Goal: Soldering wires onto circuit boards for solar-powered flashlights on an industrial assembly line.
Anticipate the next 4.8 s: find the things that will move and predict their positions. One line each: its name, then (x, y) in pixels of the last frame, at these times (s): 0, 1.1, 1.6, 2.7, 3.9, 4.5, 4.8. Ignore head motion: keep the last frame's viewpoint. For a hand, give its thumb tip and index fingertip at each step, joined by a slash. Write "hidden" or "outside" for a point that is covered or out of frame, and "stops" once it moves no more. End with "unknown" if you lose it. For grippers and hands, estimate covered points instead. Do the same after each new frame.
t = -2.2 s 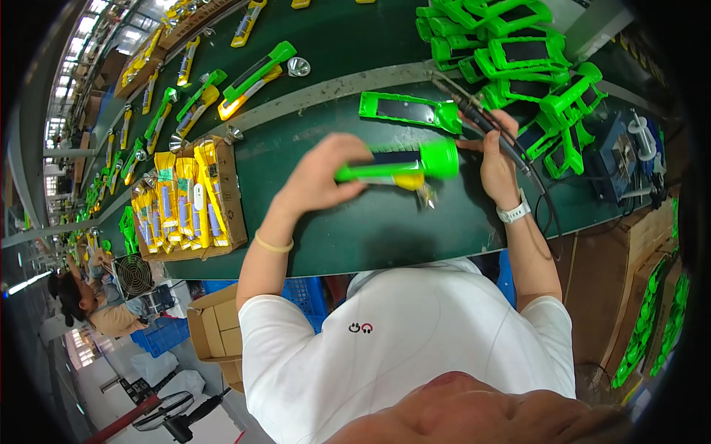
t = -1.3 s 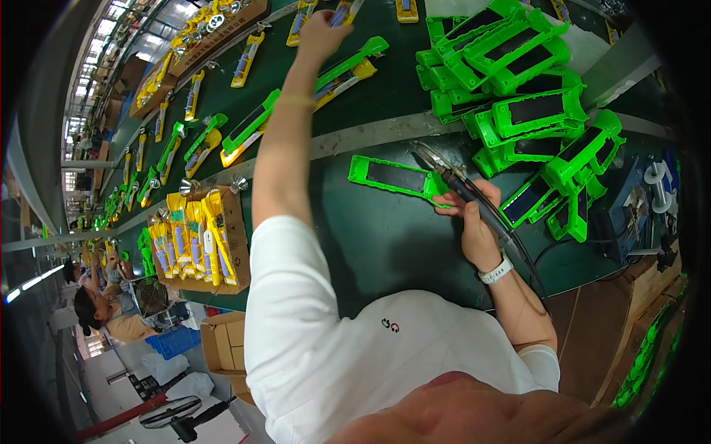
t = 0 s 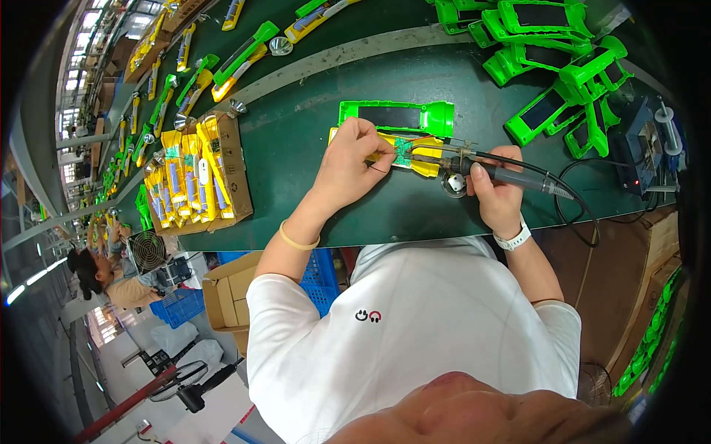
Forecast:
soldering iron: (498, 173) (503, 170) (504, 175) (535, 167) (514, 144) (510, 129) (510, 132)
green flashlight shell with solar panel: (396, 117) (396, 117) (396, 117) (396, 117) (401, 122) (401, 123) (410, 131)
left hand: (388, 160)/(386, 152) (375, 178)/(368, 172) (379, 168)/(395, 159) (425, 146)/(422, 138) (414, 133)/(413, 129) (413, 130)/(410, 128) (419, 139)/(417, 137)
right hand: (472, 170)/(487, 158) (488, 168)/(501, 157) (477, 171)/(493, 160) (536, 164)/(541, 153) (484, 142)/(499, 129) (489, 120)/(501, 105) (485, 123)/(493, 110)

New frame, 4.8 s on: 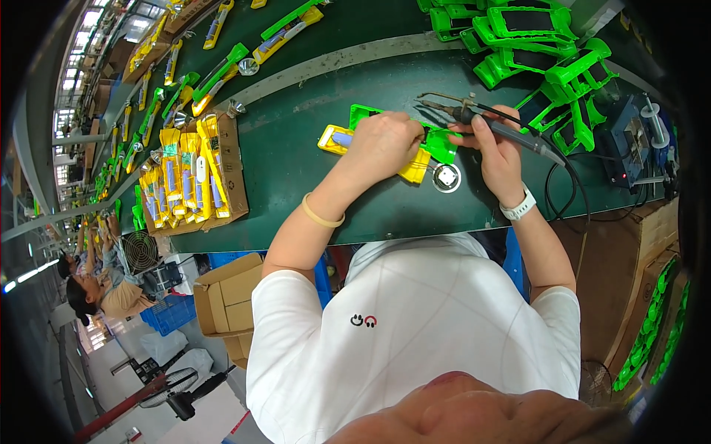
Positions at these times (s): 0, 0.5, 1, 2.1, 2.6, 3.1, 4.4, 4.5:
soldering iron: (500, 130) (503, 139) (470, 139) (511, 133) (545, 129) (534, 140) (520, 142) (522, 145)
green flashlight shell with solar panel: (404, 131) (412, 137) (390, 128) (407, 136) (407, 136) (403, 138) (295, 24) (295, 24)
green flashlight shell with solar panel: (534, 108) (534, 108) (534, 108) (502, 107) (472, 102) (454, 109) (444, 103) (446, 106)
left hand: (413, 139)/(411, 137) (405, 149)/(392, 140) (361, 128)/(363, 123) (360, 130)/(365, 125) (360, 129)/(363, 125) (375, 114)/(375, 105) (312, 4)/outside (315, 21)/(307, 4)
right hand: (476, 121)/(483, 110) (484, 129)/(492, 120) (434, 137)/(449, 128) (515, 133)/(511, 115) (539, 130)/(540, 105) (535, 138)/(534, 118) (525, 152)/(519, 134) (525, 151)/(519, 133)

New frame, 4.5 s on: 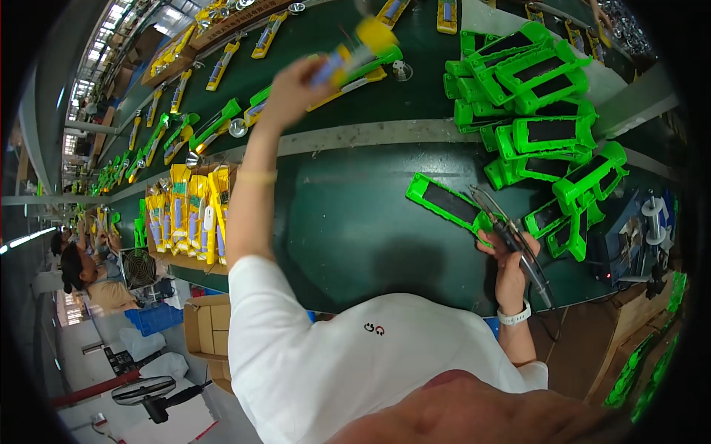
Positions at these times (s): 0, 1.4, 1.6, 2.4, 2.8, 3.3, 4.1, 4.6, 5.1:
soldering iron: (515, 246) (489, 262) (483, 266) (483, 266) (486, 264) (484, 269) (486, 268) (480, 267) (495, 209)
green flashlight shell with solar panel: (450, 205) (387, 209) stops
yellow flashlight body with circuit board: (348, 57) (381, 239) stops
left hand: (335, 88)/(330, 64) (380, 257)/(383, 254) (379, 248)/(385, 244) (376, 249)/(383, 243) (342, 248)/(342, 240) (373, 248)/(383, 245) (372, 254)/(383, 248) (373, 258)/(381, 249) (381, 254)/(389, 239)
right hand: (516, 255)/(515, 232) (478, 253)/(482, 244) (461, 261)/(476, 250) (463, 260)/(475, 250) (467, 258)/(480, 250) (462, 263)/(477, 254) (465, 260)/(477, 252) (451, 261)/(466, 251) (506, 203)/(484, 194)

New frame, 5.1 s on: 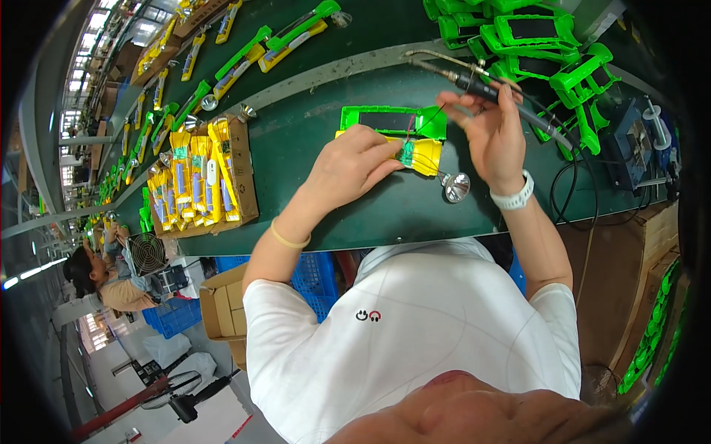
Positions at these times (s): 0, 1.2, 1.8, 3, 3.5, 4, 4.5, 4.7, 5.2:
soldering iron: (498, 98) (497, 155) (496, 139) (505, 148) (463, 150) (459, 151) (510, 165) (609, 174) (568, 92)
green flashlight shell with solar panel: (392, 121) (394, 136) (393, 136) (396, 141) (396, 141) (396, 141) (407, 148) (394, 154) (391, 154)
yellow flashlight body with circuit board: (394, 151) (370, 170) stops
green flashlight shell with solar panel: (529, 70) (529, 70) (529, 70) (529, 70) (529, 70) (529, 70) (529, 70) (529, 70) (514, 75)
left hand: (392, 167)/(398, 148) (401, 146)/(400, 142) (399, 142)/(399, 141) (379, 148)/(379, 139) (360, 142)/(365, 138) (364, 142)/(366, 139) (364, 140)/(362, 137) (350, 145)/(344, 141) (345, 145)/(345, 141)
right hand: (507, 90)/(484, 84) (467, 152)/(480, 143) (481, 135)/(488, 122) (488, 139)/(496, 133) (430, 149)/(444, 137) (424, 151)/(438, 139) (503, 157)/(509, 151) (621, 210)/(616, 172) (551, 89)/(563, 65)

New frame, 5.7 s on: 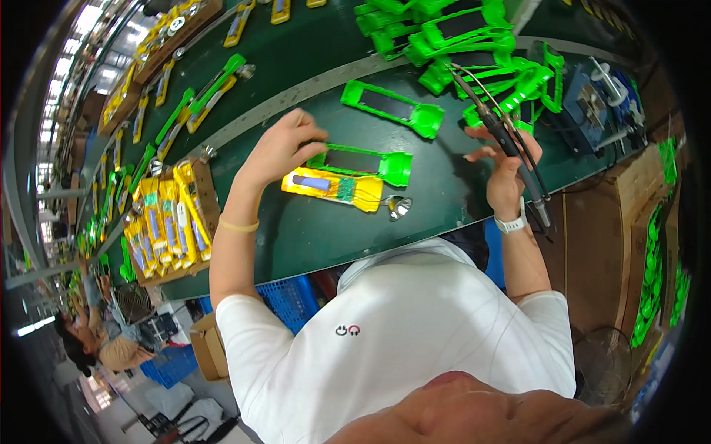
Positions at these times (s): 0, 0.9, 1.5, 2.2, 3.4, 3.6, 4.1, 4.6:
soldering iron: (511, 150) (458, 138) (464, 137) (511, 141) (475, 179) (479, 178) (482, 173) (483, 179)
green flashlight shell with solar panel: (358, 162) (281, 44) stops
green flashlight shell with solar panel: (392, 108) (391, 105) (391, 115) (386, 147) stops
yellow flashlight body with circuit board: (281, 9) (281, 9) (305, 55) (372, 177) (383, 166) stops
left hand: (322, 154)/(322, 144) (285, 32)/(277, 38) (290, 95)/(285, 68) (361, 203)/(360, 158) (374, 186)/(375, 180) (376, 185)/(376, 179) (363, 207)/(359, 197) (371, 192)/(382, 183)
right hand: (512, 165)/(506, 124) (460, 148)/(455, 131) (464, 140)/(455, 124) (527, 143)/(506, 129) (449, 179)/(460, 169) (461, 175)/(470, 166) (468, 170)/(473, 162) (460, 175)/(470, 168)

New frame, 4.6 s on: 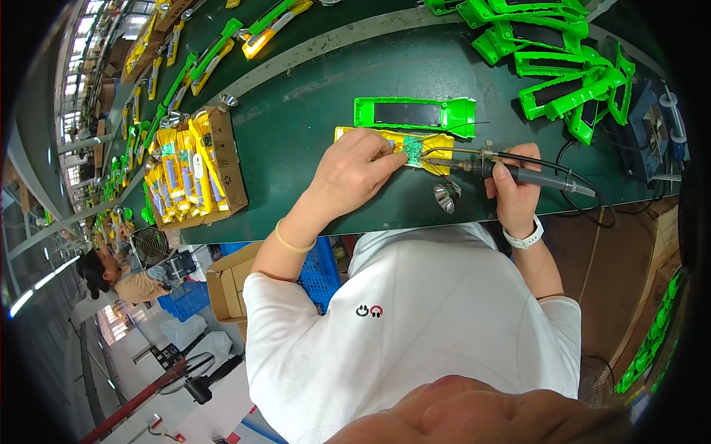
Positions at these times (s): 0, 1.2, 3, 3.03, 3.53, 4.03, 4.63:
soldering iron: (520, 175) (551, 139) (523, 127) (523, 128) (527, 138) (487, 138) (536, 167)
green flashlight shell with solar panel: (413, 114) (413, 114) (415, 128) (415, 128) (412, 127) (412, 127) (420, 131)
left hand: (390, 165)/(402, 159) (427, 150)/(426, 140) (417, 142)/(422, 137) (417, 142)/(421, 137) (384, 148)/(385, 139) (371, 128)/(376, 124) (365, 129)/(369, 124)
right hand: (494, 165)/(508, 158) (537, 124)/(544, 111) (502, 118)/(509, 106) (501, 119)/(509, 107) (501, 131)/(517, 117) (450, 134)/(465, 123) (523, 154)/(531, 141)

